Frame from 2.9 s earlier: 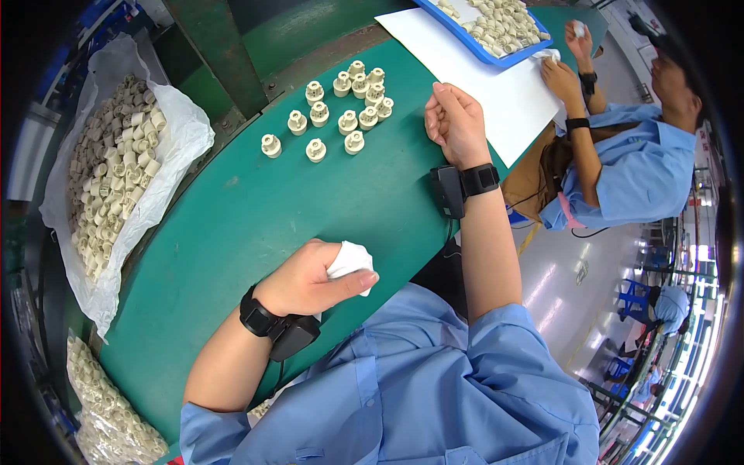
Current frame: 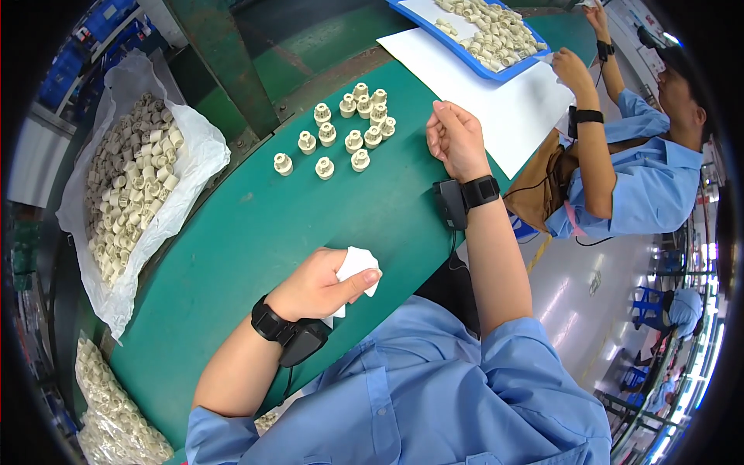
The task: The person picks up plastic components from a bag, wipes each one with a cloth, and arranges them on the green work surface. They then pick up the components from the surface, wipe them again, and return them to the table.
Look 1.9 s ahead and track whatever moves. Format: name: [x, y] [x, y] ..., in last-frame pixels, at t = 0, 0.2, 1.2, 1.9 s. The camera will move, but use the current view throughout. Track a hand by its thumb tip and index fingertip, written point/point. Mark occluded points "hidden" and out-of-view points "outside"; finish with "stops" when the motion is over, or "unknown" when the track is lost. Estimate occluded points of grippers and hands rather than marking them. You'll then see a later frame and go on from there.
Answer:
left hand: [376, 275]/[367, 288] [375, 276]/[367, 289] [380, 281]/[378, 272] [387, 287]/[385, 275]

